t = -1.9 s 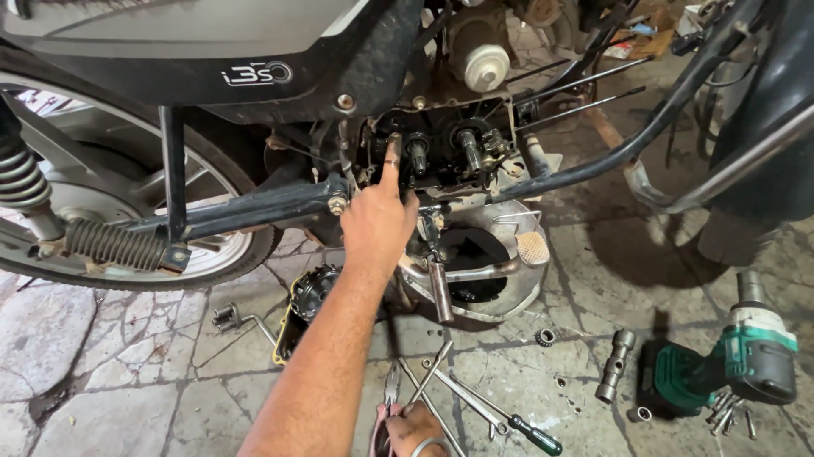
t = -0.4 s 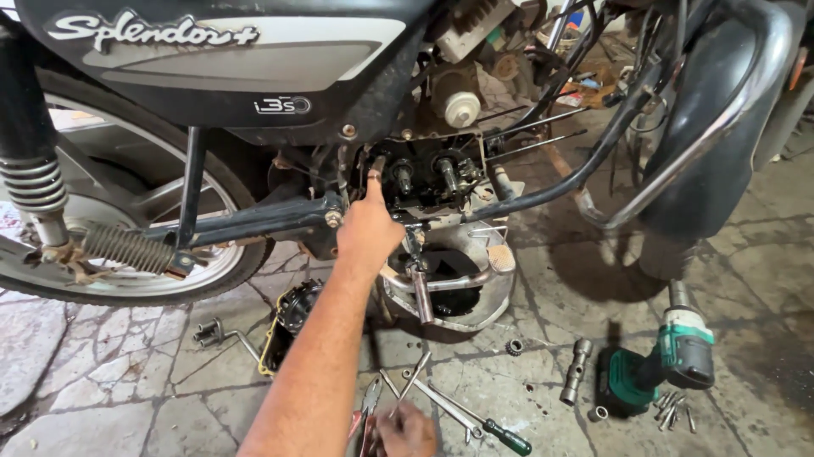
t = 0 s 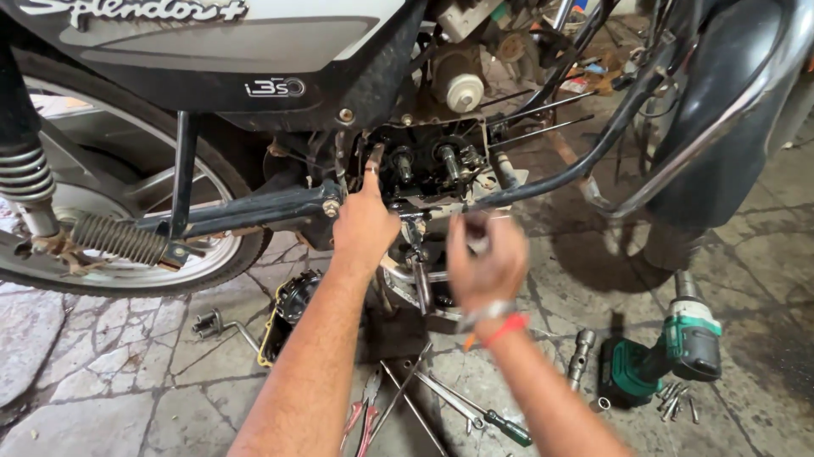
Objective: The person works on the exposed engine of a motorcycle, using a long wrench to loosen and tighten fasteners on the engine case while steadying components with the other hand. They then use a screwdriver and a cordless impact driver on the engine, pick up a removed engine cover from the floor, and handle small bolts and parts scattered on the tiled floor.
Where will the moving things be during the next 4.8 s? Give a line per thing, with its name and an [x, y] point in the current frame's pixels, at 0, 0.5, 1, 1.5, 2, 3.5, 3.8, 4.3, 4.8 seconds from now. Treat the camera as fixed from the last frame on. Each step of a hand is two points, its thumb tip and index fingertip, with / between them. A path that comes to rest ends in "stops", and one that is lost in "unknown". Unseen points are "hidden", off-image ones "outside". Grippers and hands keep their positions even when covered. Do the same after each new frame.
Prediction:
left hand: [386, 218]/[366, 157] [400, 210]/[367, 156] [400, 208]/[369, 153] [401, 209]/[368, 152] [399, 208]/[370, 145] [400, 213]/[366, 147] [399, 213]/[365, 149] [483, 188]/[488, 170] [502, 137]/[500, 124]
right hand: [452, 222]/[464, 226] [446, 173]/[462, 189] [445, 164]/[461, 183] [456, 156]/[463, 181] [493, 132]/[499, 137] [474, 173]/[475, 166] [483, 146]/[483, 144] [499, 127]/[498, 125] [506, 131]/[498, 122]

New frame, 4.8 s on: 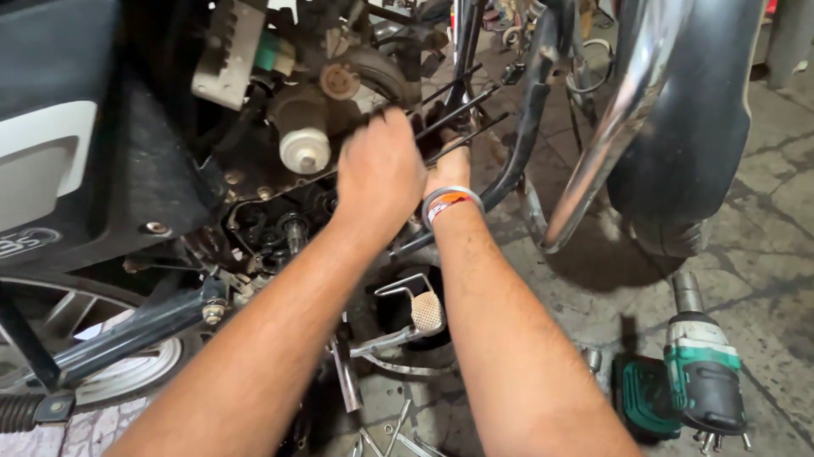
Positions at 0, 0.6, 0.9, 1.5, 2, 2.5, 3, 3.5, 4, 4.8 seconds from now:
left hand: [402, 155]/[395, 139] [289, 400]/[312, 337] [233, 441]/[250, 379] [216, 421]/[234, 363] [227, 421]/[256, 362] [233, 438]/[263, 380] [266, 436]/[284, 399] [277, 434]/[287, 400] [290, 419]/[278, 399] [280, 419]/[267, 407]
right hand: [441, 122]/[428, 115] [420, 161]/[420, 152] [416, 165]/[403, 151] [416, 165]/[412, 161] [442, 140]/[445, 132] [431, 132]/[426, 125] [435, 127]/[418, 125] [458, 120]/[442, 125] [456, 121]/[434, 121] [437, 133]/[429, 124]

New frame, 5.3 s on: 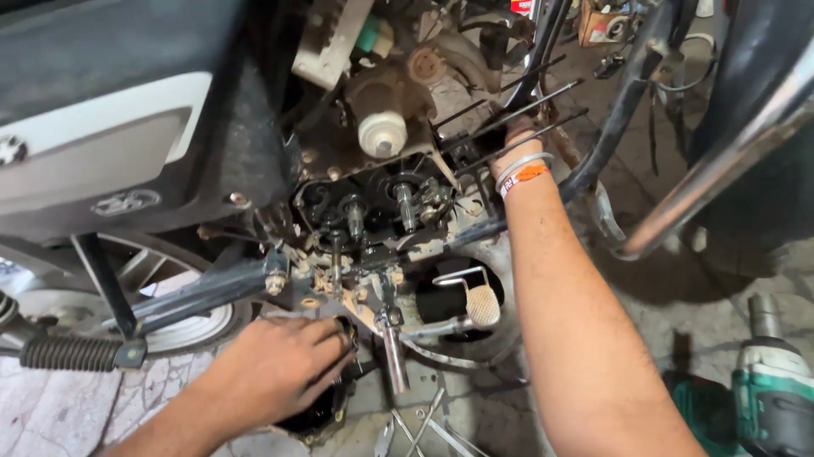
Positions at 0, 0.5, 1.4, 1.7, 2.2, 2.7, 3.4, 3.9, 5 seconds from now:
red-handled pliers: [384, 441] [384, 441] [410, 438] [418, 438] [428, 424] [460, 445] outside [600, 328] [575, 219]
steel T-handle wrench: [426, 421] [426, 421] [426, 421] [445, 427] [432, 400] [452, 410] [578, 431] [621, 279] [583, 207]
steel T-handle wrench: [408, 435] [408, 435] [456, 456] outside outside [482, 425] [590, 415] [605, 272] [612, 203]
green-handled screwdriver: hidden outside outside outside outside outside outside [617, 402] [632, 271]
steel combination spanner: [450, 439] [450, 439] [450, 439] [450, 439] outside [511, 413] hidden hidden hidden
left hand: [338, 371]/[331, 352] [287, 397]/[279, 372] outside/[388, 456] outside outside/[421, 449] outside outside [617, 333]/[617, 342] [641, 313]/[630, 303]
right hand: [507, 123]/[496, 114] [537, 123]/[539, 123] outside outside outside outside/[536, 443] outside [621, 319]/[629, 337] [669, 331]/[663, 322]

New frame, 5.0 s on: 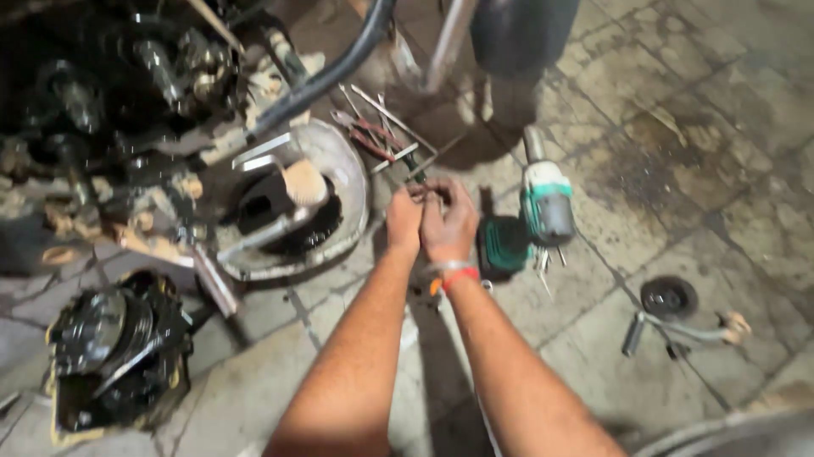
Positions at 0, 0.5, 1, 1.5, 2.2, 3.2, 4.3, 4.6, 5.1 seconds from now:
green cordless impact driver: [541, 209] [537, 197] [494, 174] [434, 55] [447, 81] stops
steel tubular socket wrench: hidden [458, 241] [438, 222] hidden hidden [420, 115] stops
bunch of steel bolts: [548, 264] [548, 264] [548, 264] [548, 264] [548, 264] [548, 264] [548, 264] [552, 248] [558, 246]
left hand: [429, 197]/[422, 192] [463, 272]/[438, 264] [461, 246]/[442, 250] [423, 146]/[413, 159] [419, 122]/[411, 123] [382, 258]/[375, 255] [420, 198]/[386, 189] [274, 237]/[256, 251] [296, 249]/[282, 234]
right hand: [437, 195]/[433, 189] [500, 228]/[527, 213] [473, 194]/[489, 190] [430, 101]/[449, 79] [444, 177]/[462, 178] [420, 191]/[436, 185] [558, 238]/[576, 256] [532, 239]/[576, 257] [546, 255]/[553, 244]

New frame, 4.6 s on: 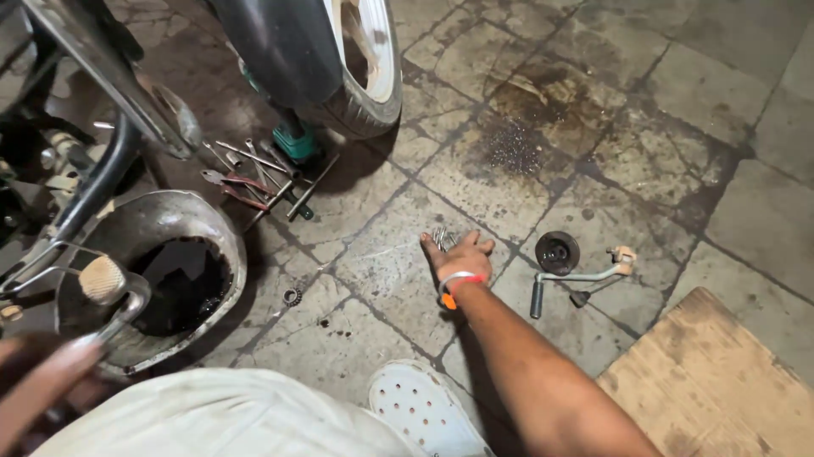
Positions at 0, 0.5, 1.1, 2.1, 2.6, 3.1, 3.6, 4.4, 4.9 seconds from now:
bunch of steel bolts: [444, 239] [453, 233] [460, 248] hidden hidden [77, 250] [49, 402] outside hidden
small black metal part: [579, 298] [579, 298] [579, 298] [573, 276] hidden hidden hidden hidden hidden
left hand: [91, 348]/[86, 364] [139, 344]/[128, 331] [91, 358]/[94, 340] unknown
right hand: [420, 237]/[473, 239] [445, 246]/[450, 233] [460, 249]/[461, 246] [586, 252]/[597, 270] [586, 185]/[601, 182] [204, 281]/[231, 231] outside outside outside

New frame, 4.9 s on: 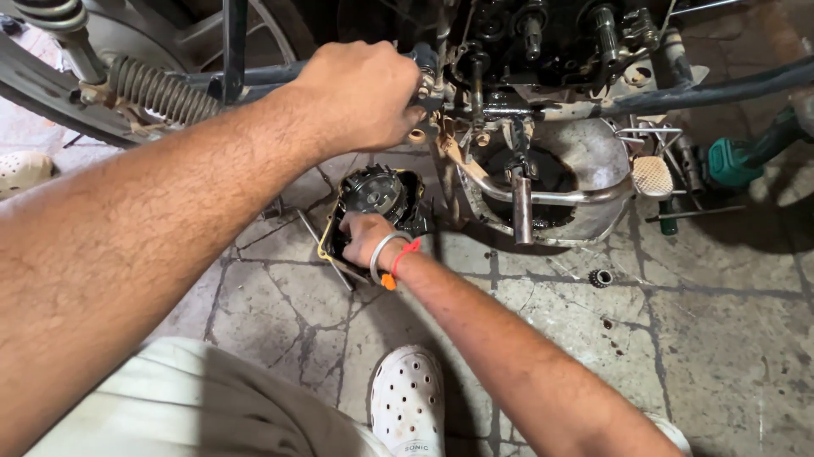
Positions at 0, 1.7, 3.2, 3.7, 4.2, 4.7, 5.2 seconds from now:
round dark metal rotor: hidden hidden outside outside [349, 250] [338, 265] [343, 265]
left hand: [413, 122]/[384, 101] [424, 117]/[387, 98] [424, 150]/[399, 115] [397, 142]/[373, 125] [391, 139]/[369, 124] [394, 144]/[361, 129] [399, 146]/[359, 122]
right hand: [348, 247]/[345, 228] [470, 308]/[442, 292] outside [744, 368]/[716, 333] [344, 256]/[346, 227] [339, 259]/[326, 239] [338, 323]/[341, 309]

